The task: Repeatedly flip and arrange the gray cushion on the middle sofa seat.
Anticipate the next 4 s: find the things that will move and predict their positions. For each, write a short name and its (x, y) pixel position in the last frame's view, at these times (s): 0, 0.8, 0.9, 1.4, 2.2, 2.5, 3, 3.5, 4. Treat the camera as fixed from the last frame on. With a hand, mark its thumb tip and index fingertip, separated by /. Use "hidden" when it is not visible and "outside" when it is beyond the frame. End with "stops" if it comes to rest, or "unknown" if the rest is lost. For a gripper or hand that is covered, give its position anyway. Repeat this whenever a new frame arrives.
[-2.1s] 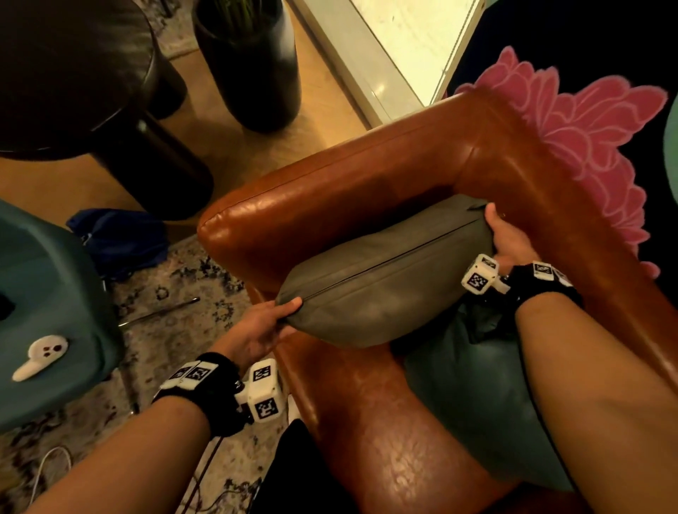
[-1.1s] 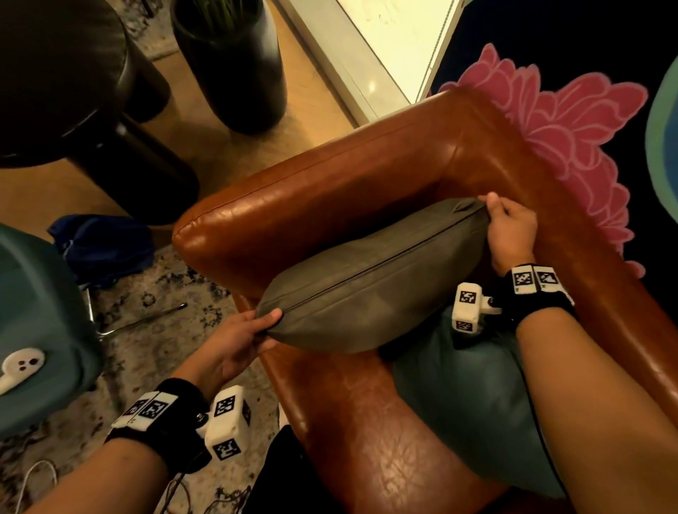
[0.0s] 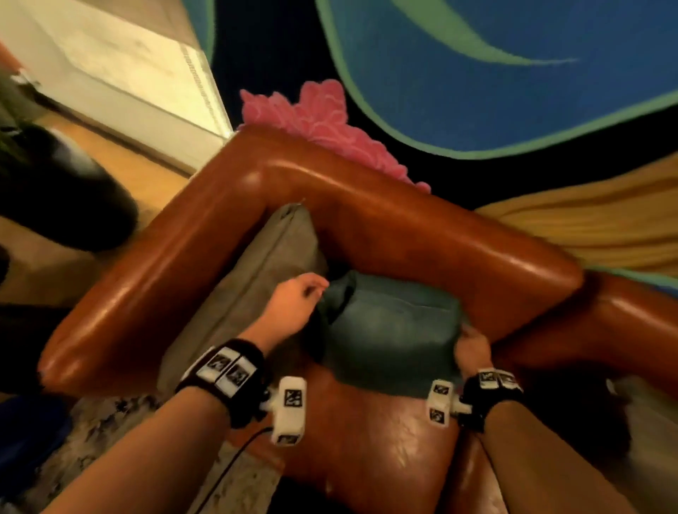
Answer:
green zippered cushion: (390, 334) (411, 370) (424, 375) (426, 377) (429, 380) (398, 375) (422, 395) (432, 376) (432, 355)
left hand: (315, 293)/(324, 290) (342, 333)/(337, 329) (362, 339)/(358, 336) (344, 312)/(344, 322) (406, 347)/(398, 345) (340, 314)/(332, 327) (385, 328)/(384, 345) (359, 274)/(344, 296) (372, 289)/(364, 313)
right hand: (455, 345)/(446, 336) (505, 396)/(500, 388) (513, 395)/(506, 395) (528, 396)/(512, 388) (525, 353)/(507, 371) (489, 367)/(484, 392) (512, 412)/(500, 406) (526, 404)/(525, 381) (528, 366)/(512, 371)

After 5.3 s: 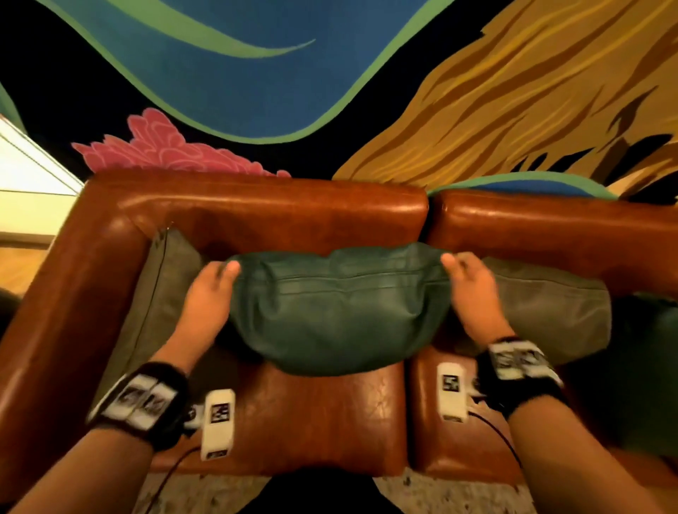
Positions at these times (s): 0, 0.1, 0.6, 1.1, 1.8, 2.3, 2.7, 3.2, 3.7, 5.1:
green zippered cushion: (339, 307) (338, 307) (342, 322) (333, 314) (338, 311) (367, 295) (346, 302) (361, 304) (338, 305) (355, 303)
left hand: (227, 267)/(234, 278) (223, 275)/(235, 277) (250, 306)/(248, 308) (251, 305)/(251, 306) (257, 299)/(253, 303) (292, 298)/(290, 297) (287, 281)/(283, 294) (283, 285)/(273, 307) (258, 288)/(260, 292) (272, 257)/(266, 282)
right hand: (444, 263)/(444, 274) (443, 270)/(442, 283) (435, 304)/(442, 308) (372, 304)/(379, 285) (423, 290)/(430, 294) (328, 286)/(328, 276) (410, 260)/(415, 274) (303, 325)/(305, 294) (426, 281)/(429, 289) (435, 298)/(433, 303)

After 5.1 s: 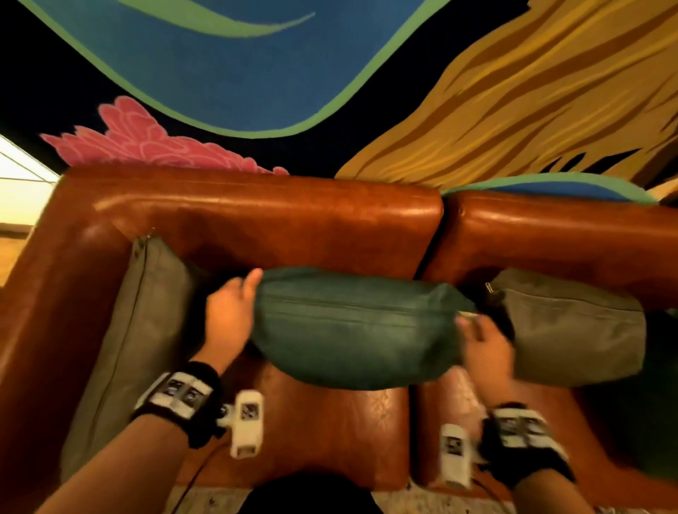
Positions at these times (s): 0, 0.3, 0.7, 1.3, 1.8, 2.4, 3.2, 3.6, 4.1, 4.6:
green zippered cushion: (358, 327) (363, 337) (371, 344) (365, 326) (333, 321) (335, 336) (337, 329) (342, 325) (342, 322) (371, 335)
left hand: (264, 275)/(258, 302) (310, 278)/(293, 295) (285, 349)/(293, 352) (278, 304)/(278, 313) (247, 290)/(247, 286) (250, 303)/(251, 298) (303, 285)/(298, 259) (260, 289)/(239, 294) (241, 275)/(233, 293) (273, 347)/(272, 348)
right hand: (449, 322)/(446, 327) (357, 354)/(399, 305) (416, 308)/(416, 311) (431, 280)/(423, 285) (413, 326)/(416, 333) (428, 318)/(423, 326) (418, 319)/(439, 330) (436, 320)/(439, 332) (456, 319)/(478, 334) (269, 339)/(274, 337)

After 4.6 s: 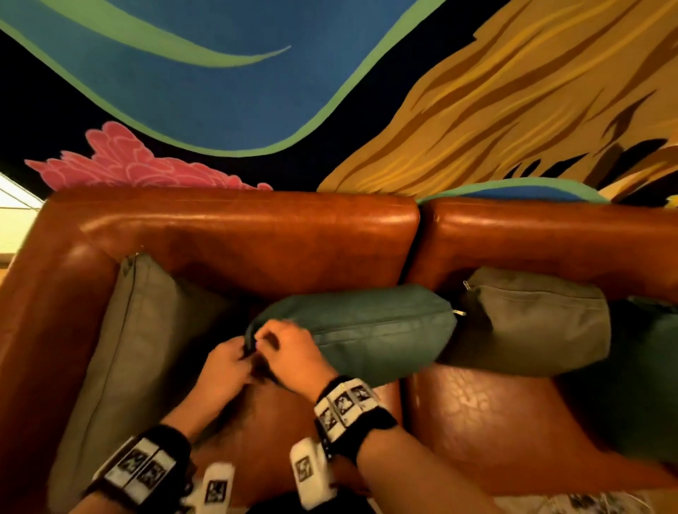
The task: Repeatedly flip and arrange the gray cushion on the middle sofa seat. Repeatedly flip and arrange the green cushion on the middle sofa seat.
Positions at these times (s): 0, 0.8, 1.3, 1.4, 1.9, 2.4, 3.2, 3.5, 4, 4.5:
green zippered cushion: (358, 334) (309, 330) (297, 311) (295, 308) (299, 297) (285, 298) (284, 317) (281, 314) stops
left hand: (264, 352)/(263, 353) (200, 317)/(200, 329) (196, 267)/(185, 270) (235, 282)/(231, 291) (285, 290)/(281, 319) (188, 271)/(188, 285) (193, 302)/(198, 303) (185, 303)/(187, 303) (189, 298)/(187, 300) (250, 308)/(255, 294)
right hand: (260, 342)/(264, 342) (405, 317)/(424, 314) (401, 271)/(401, 267) (367, 288)/(365, 291) (309, 306)/(321, 321) (366, 272)/(365, 272) (363, 295)/(387, 285) (380, 288)/(379, 293) (369, 293)/(374, 299) (308, 317)/(308, 289)

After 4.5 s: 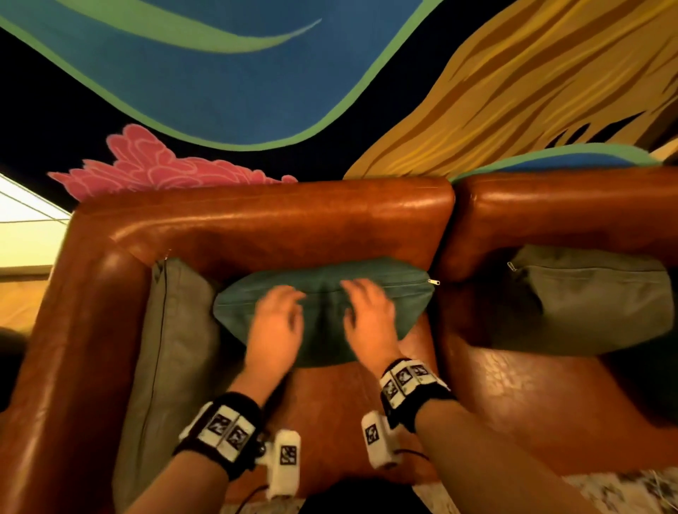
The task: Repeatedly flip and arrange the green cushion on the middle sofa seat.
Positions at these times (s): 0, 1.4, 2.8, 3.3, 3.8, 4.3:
green zippered cushion: (651, 376) outside outside outside outside outside
left hand: (293, 308)/(296, 293) outside outside outside outside outside
right hand: (352, 314)/(350, 284) outside outside outside outside outside

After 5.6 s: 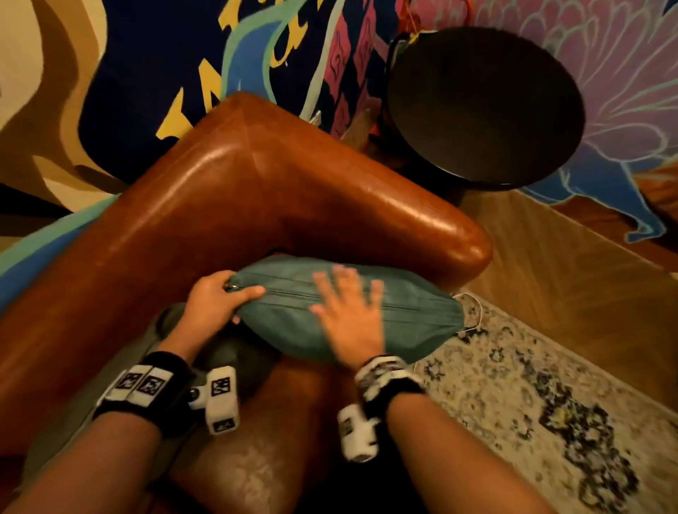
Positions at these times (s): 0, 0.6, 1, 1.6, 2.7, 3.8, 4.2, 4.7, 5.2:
green zippered cushion: (344, 309) (327, 291) (329, 311) (327, 319) (350, 305) (337, 309) (341, 308) (332, 282) (335, 300)
left hand: (262, 291)/(251, 293) (217, 244)/(218, 257) (222, 266)/(213, 278) (222, 270)/(215, 267) (253, 252)/(244, 277) (248, 262)/(246, 281) (227, 250)/(219, 257) (232, 206)/(232, 218) (226, 256)/(230, 258)
right hand: (317, 311)/(326, 278) (432, 306)/(429, 302) (436, 322)/(447, 331) (428, 317)/(460, 334) (465, 286)/(466, 297) (423, 311)/(446, 324) (458, 322)/(483, 332) (442, 310)/(433, 316) (454, 305)/(444, 311)

